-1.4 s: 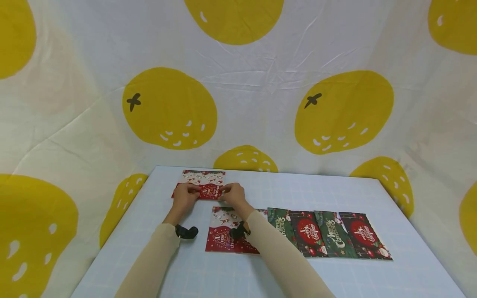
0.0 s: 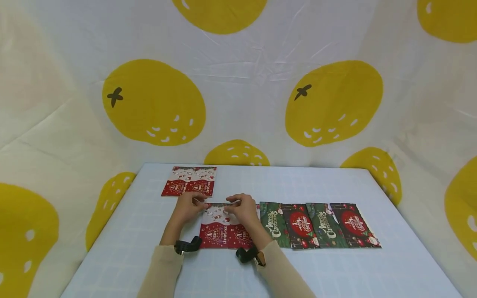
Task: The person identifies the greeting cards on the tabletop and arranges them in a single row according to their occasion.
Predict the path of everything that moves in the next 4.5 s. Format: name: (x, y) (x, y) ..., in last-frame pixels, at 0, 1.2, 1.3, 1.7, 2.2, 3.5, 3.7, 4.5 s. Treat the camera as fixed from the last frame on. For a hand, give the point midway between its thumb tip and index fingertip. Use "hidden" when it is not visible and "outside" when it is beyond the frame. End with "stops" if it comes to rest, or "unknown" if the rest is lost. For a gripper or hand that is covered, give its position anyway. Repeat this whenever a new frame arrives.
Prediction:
right hand: (224, 205) (225, 206) (225, 206) (225, 207) (225, 206) (225, 204) (225, 203) (232, 199)

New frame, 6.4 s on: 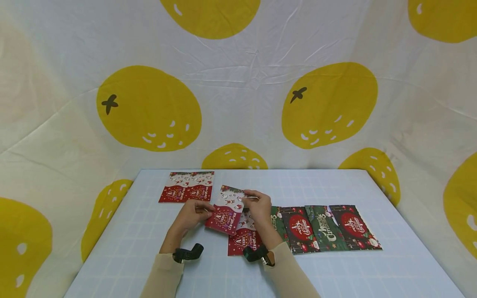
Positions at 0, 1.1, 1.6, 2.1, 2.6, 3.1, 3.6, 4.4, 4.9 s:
red and white Christmas card: (227, 209) (219, 201) (218, 199) (217, 200) (218, 200) (219, 200) (220, 199) (221, 190) (222, 186)
left hand: (211, 214) (203, 207) (201, 206) (201, 206) (202, 206) (203, 205) (204, 203) (206, 195) (208, 190)
right hand: (242, 196) (229, 201) (228, 204) (228, 205) (228, 205) (230, 204) (231, 203) (232, 193) (232, 188)

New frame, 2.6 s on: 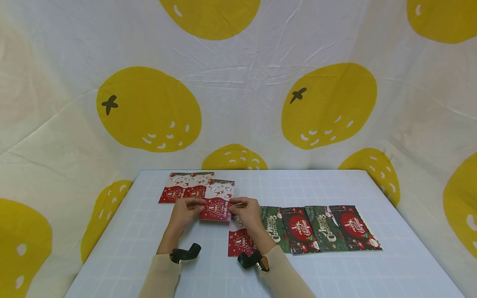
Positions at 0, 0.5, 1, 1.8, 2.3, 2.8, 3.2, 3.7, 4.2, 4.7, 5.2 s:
red and white Christmas card: (218, 200) (219, 200) (220, 199) (221, 191) stops
left hand: (202, 206) (203, 206) (204, 204) (206, 195) (208, 190) (210, 192) (210, 193) stops
right hand: (228, 205) (230, 205) (231, 204) (232, 194) (232, 189) (232, 190) (233, 191) stops

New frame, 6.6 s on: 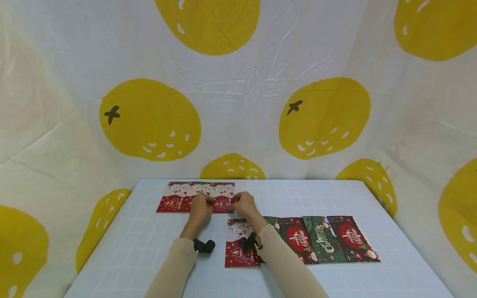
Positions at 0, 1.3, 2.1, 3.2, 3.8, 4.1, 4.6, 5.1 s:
left hand: (211, 206) (222, 211) (223, 217) (226, 222) stops
right hand: (230, 203) (234, 206) (243, 212) (248, 218) stops

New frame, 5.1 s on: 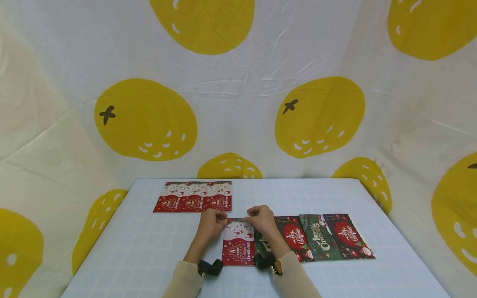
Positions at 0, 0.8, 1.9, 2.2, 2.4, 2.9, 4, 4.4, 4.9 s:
red and white Christmas card: (238, 241) (237, 240) (237, 240) (236, 238) (236, 236) (233, 233) (241, 222) (244, 218) (246, 216)
left hand: (226, 221) (225, 220) (224, 221) (222, 219) (221, 218) (218, 216) (225, 215) (229, 218) (231, 221)
right hand: (245, 218) (245, 218) (244, 217) (243, 216) (243, 216) (241, 215) (253, 207) (257, 204) (260, 202)

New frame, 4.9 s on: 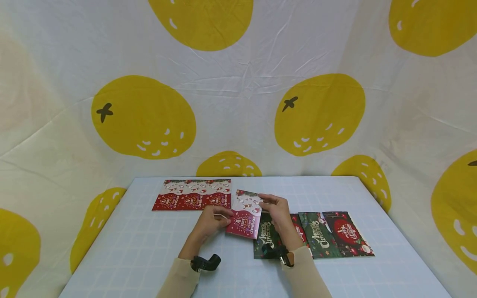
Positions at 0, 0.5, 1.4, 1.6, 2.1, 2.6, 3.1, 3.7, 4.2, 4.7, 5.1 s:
red and white Christmas card: (245, 214) (241, 210) (231, 203) (230, 202) (231, 202) (232, 202) (235, 201) (238, 196) (239, 193) stops
left hand: (230, 220) (227, 217) (217, 211) (216, 210) (216, 209) (217, 210) (221, 209) (224, 203) (226, 199) stops
right hand: (259, 201) (255, 202) (241, 211) (240, 212) (240, 212) (242, 212) (246, 210) (249, 205) (249, 200) stops

